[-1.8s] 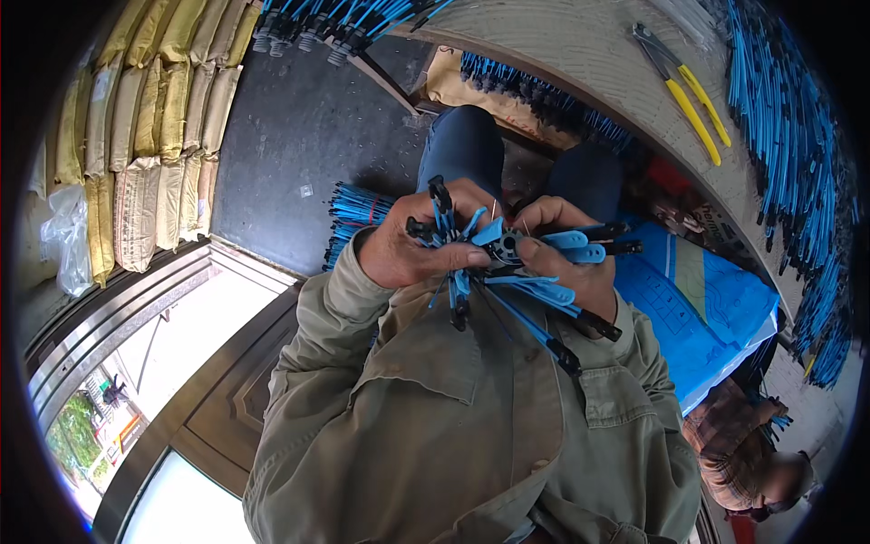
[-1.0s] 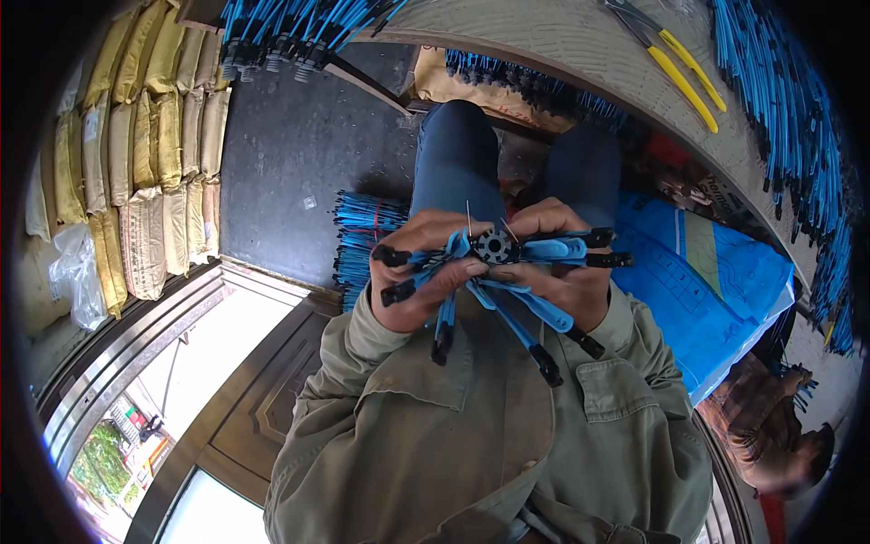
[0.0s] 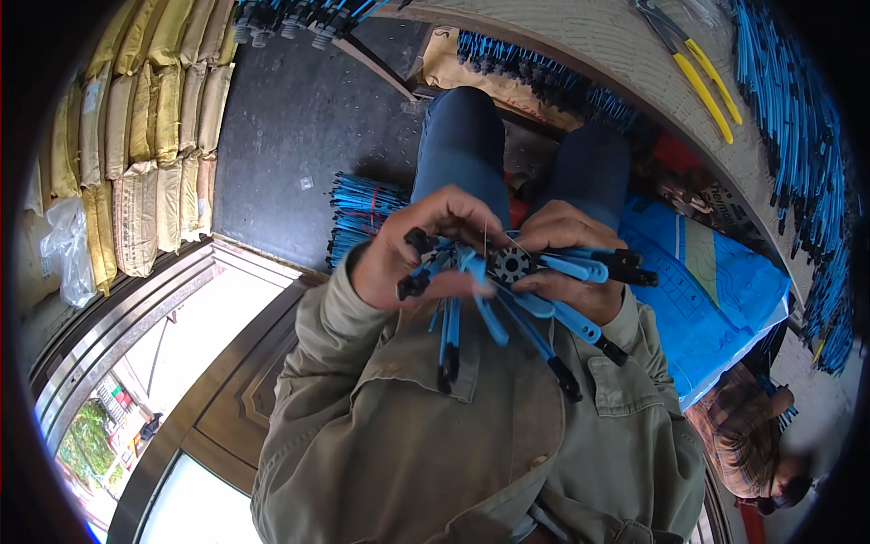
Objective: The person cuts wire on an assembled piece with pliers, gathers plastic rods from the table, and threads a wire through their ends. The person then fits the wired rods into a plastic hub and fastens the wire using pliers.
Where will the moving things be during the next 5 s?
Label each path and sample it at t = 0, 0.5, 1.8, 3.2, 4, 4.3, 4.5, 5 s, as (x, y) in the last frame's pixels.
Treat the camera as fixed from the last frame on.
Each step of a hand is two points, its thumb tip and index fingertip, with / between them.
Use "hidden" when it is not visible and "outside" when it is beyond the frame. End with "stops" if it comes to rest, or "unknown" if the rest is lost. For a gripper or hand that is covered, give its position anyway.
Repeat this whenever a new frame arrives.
assembled blue rib frame with hub: (506, 268) (494, 293) (504, 202) (508, 240) (459, 282) (466, 278) (467, 266) (507, 222)
left hand: (481, 294)/(496, 209) (460, 283)/(472, 273) (355, 252)/(352, 214) (506, 262)/(506, 211) (489, 306)/(485, 258) (493, 296)/(490, 254) (498, 282)/(491, 245) (526, 235)/(518, 206)
right hand: (515, 291)/(522, 245) (506, 319)/(513, 276) (505, 238)/(509, 188) (502, 271)/(526, 199) (476, 290)/(486, 277) (486, 282)/(496, 266) (489, 270)/(495, 258) (688, 59)/(702, 59)

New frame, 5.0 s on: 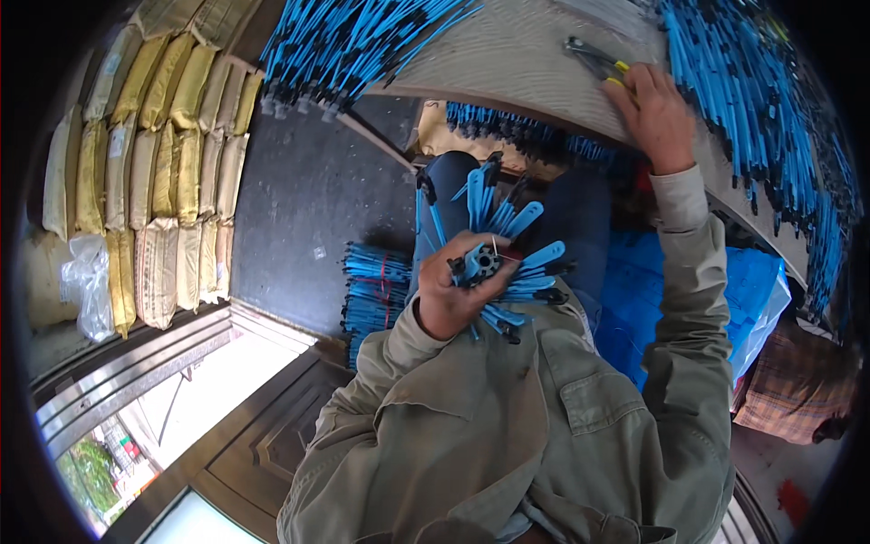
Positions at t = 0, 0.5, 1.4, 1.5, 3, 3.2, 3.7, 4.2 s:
assembled blue rib frame with hub: (487, 258) (454, 227) (442, 232) (452, 227) (463, 280) (464, 289) (457, 283) (454, 285)
yellow-handled pliers: (612, 71) (620, 183) (725, 129) (643, 166) (560, 242) (553, 250) (536, 258) (527, 275)
left hand: (505, 267)/(494, 242) (476, 259)/(471, 230) (461, 242)/(452, 217) (473, 236)/(465, 212) (492, 298)/(487, 265) (495, 310)/(488, 271) (491, 309)/(480, 263) (489, 317)/(486, 258)
right hand: (624, 82)/(635, 78) (594, 205)/(604, 175) (679, 133)/(683, 125) (599, 194)/(605, 172) (576, 216)/(566, 202) (564, 206)/(550, 202) (556, 232)/(547, 226) (574, 281)/(574, 256)

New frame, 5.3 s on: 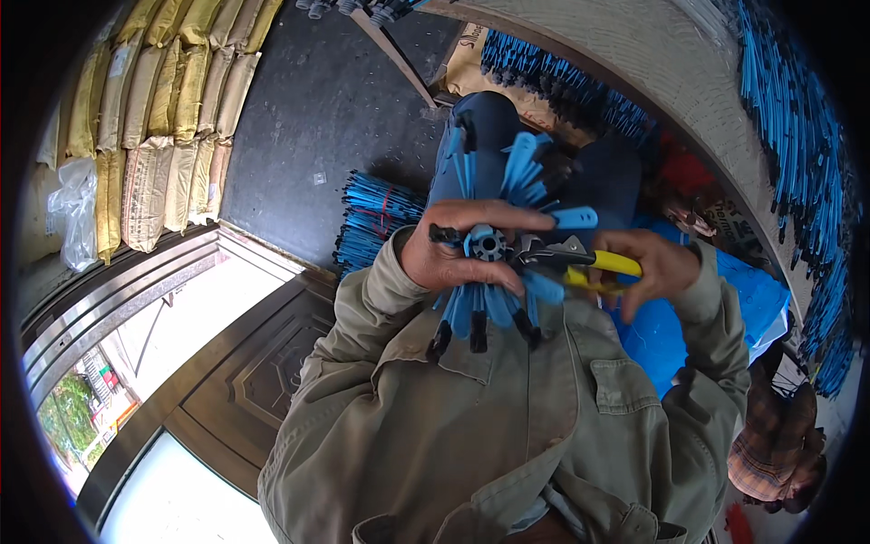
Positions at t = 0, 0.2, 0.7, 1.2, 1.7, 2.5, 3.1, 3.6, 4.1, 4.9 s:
assembled blue rib frame with hub: (488, 243) (482, 242) (489, 247) (486, 220) (473, 201) (505, 236) (524, 168) (628, 21) outside hidden
yellow-handled pliers: (578, 262) (565, 259) (575, 259) (567, 224) (559, 218) (606, 243) (713, 92) (706, 79) stops
left hand: (516, 288)/(533, 216) (516, 291)/(534, 223) (518, 297)/(533, 234) (509, 252)/(498, 210) (502, 230)/(493, 204) (524, 286)/(525, 237) (512, 196)/(510, 165) (616, 36)/outside (250, 14)/outside (277, 15)/outside
right hand: (608, 303)/(582, 259) (588, 289)/(587, 232) (598, 302)/(587, 257) (567, 248)/(561, 219) (562, 230)/(566, 212) (636, 269)/(634, 238) (706, 118)/(730, 102) (520, 170)/(546, 108) outside (716, 22)/(724, 30)

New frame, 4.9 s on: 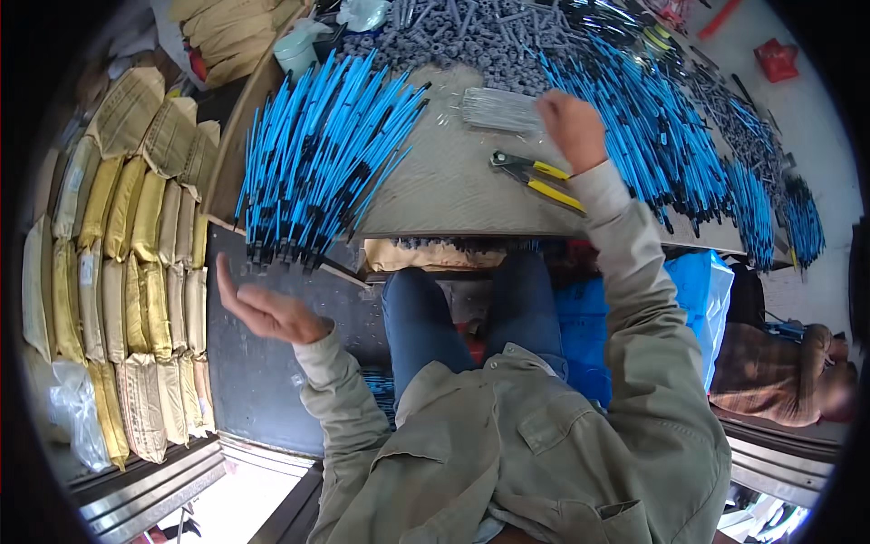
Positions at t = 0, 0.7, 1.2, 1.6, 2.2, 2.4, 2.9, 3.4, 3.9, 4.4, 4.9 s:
bunch of blue plastic rods: hidden (549, 154) (451, 244) (466, 250) (485, 279) (459, 257) (470, 253) (474, 270) (481, 285) (468, 261) (446, 264)
left hand: (247, 285)/(227, 255) (398, 228)/(416, 218) (449, 222)/(450, 208) (462, 216)/(454, 214) (470, 239)/(477, 231) (472, 227)/(477, 218) (473, 237)/(452, 226) (460, 239)/(464, 228) (455, 268)/(474, 261) (469, 236)/(476, 218) (432, 226)/(435, 218)
right hand: (533, 113)/(542, 113) (574, 207)/(556, 221) (510, 286)/(496, 287) (498, 293)/(499, 290) (617, 136)/(626, 140) (586, 163)/(595, 149) (509, 266)/(506, 255) (498, 289)/(490, 283) (588, 129)/(598, 133) (571, 184)/(586, 180) (562, 189)/(566, 186)

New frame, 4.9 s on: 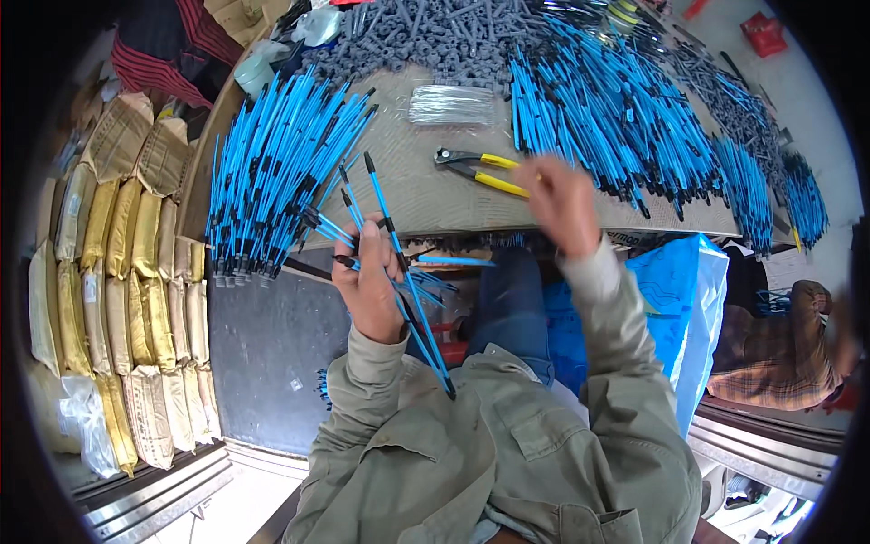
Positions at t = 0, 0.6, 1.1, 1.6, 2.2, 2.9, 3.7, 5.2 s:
bunch of blue plastic rods: (389, 265) (414, 286) (417, 273) (428, 283) (425, 268) (435, 261) (446, 246) (408, 262)
left hand: (371, 229)/(378, 220) (397, 258)/(404, 242) (421, 252)/(440, 245) (428, 259)/(454, 271) (432, 243)/(453, 233) (439, 236)/(448, 230) (443, 228)/(458, 210) (404, 235)/(417, 226)
right hand: (518, 180)/(524, 176) (567, 101)/(579, 102) (569, 107)/(578, 104) (569, 131)/(580, 125) (646, 184)/(655, 170) (562, 162)/(559, 149) (567, 249)/(573, 235) (593, 198)/(584, 203)

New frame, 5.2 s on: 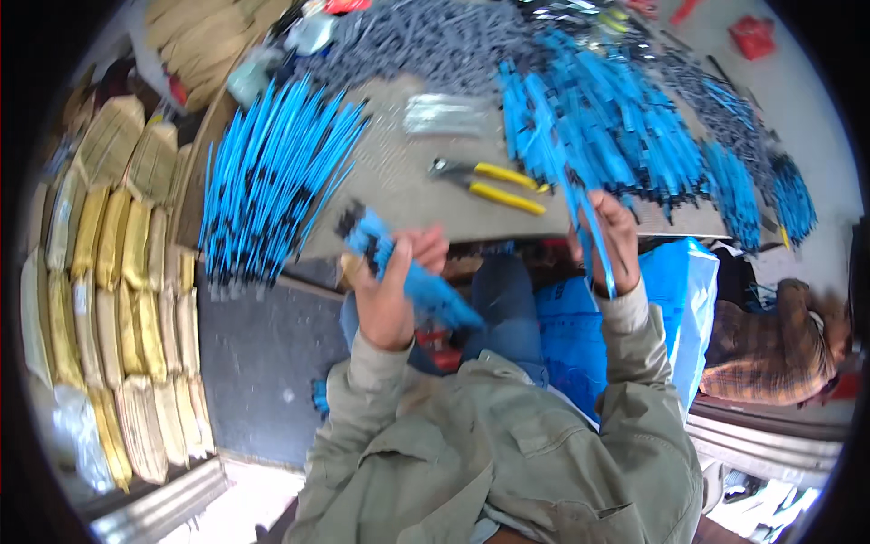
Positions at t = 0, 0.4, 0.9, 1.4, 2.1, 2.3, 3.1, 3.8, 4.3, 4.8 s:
bunch of blue plastic rods: (406, 271) (402, 261) (413, 267) (426, 275) (472, 283) (471, 286) (424, 319) (403, 286) (378, 263) (388, 250)
left hand: (403, 243)/(414, 234) (416, 242)/(418, 225) (432, 251)/(425, 231) (443, 277)/(452, 255) (496, 307)/(499, 286) (495, 314)/(499, 293) (417, 336)/(442, 323) (393, 265)/(395, 243) (368, 240)/(380, 221) (402, 243)/(384, 224)
right hand: (587, 204)/(578, 210) (485, 287)/(478, 290) (520, 320)/(494, 309) (511, 291)/(500, 266) (487, 294)/(498, 286) (484, 299)/(491, 285) (595, 61)/(597, 64) (632, 128)/(631, 126) (481, 296)/(467, 298) (481, 301)/(474, 291)

